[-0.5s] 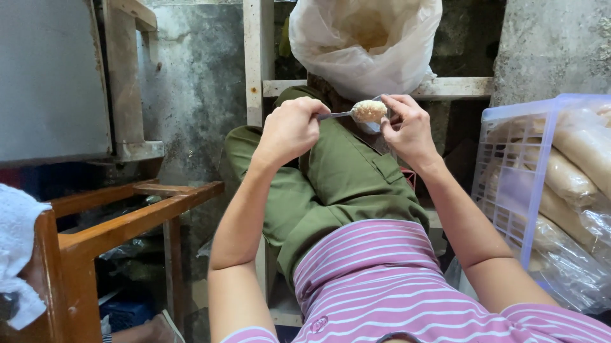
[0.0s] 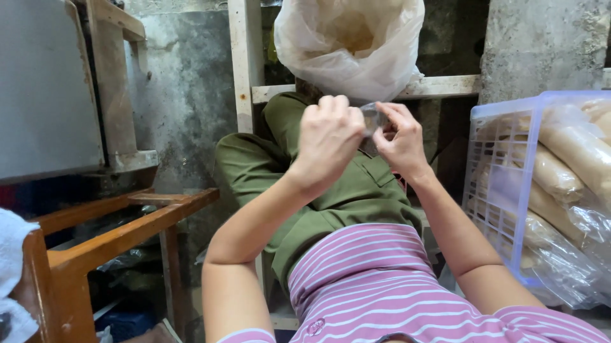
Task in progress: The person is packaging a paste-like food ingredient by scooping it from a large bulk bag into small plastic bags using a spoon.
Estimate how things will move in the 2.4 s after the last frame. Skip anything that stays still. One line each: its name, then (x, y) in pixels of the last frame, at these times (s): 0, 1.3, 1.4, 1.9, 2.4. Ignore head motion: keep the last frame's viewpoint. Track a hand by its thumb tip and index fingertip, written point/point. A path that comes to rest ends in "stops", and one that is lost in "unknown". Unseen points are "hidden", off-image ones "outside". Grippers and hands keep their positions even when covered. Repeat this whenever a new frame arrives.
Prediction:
metal spoon: hidden hidden (349, 46) (338, 20) (349, 13)
small clear plastic bag with paste: (372, 120) (347, 149) stops
large white plastic bulk bag: (348, 43) (352, 20) (351, 14) (348, 1) outside
left hand: (350, 122)/(347, 121) (338, 91)/(345, 82) (330, 82)/(337, 62) (320, 59)/(326, 37) (337, 53)/(337, 35)
right hand: (382, 129)/(376, 103) (387, 53)/(413, 54) (395, 35)/(424, 24) outside outside

